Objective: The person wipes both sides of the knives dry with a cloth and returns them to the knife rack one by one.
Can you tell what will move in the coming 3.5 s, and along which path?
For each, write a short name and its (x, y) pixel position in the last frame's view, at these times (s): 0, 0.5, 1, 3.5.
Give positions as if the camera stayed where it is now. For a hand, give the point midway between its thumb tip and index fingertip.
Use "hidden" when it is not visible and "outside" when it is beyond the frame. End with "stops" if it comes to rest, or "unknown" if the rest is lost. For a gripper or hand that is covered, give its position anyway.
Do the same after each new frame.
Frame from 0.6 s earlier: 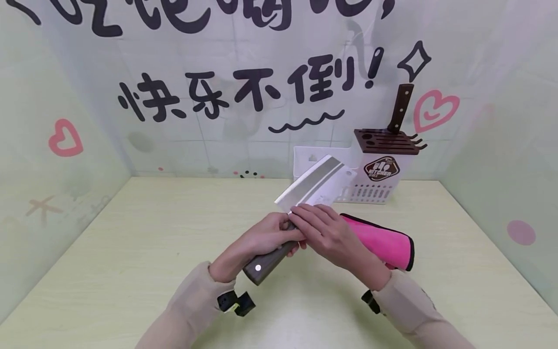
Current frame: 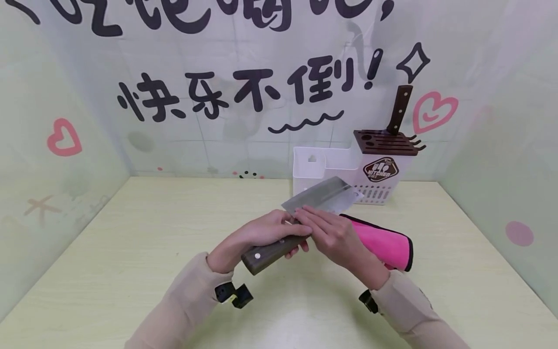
steel cleaver with dark wooden handle: (310, 211) (315, 209) (326, 203) (407, 79)
left hand: (302, 235) (294, 213) (314, 197) (433, 31)
right hand: (293, 219) (301, 209) (310, 202) (411, 144)

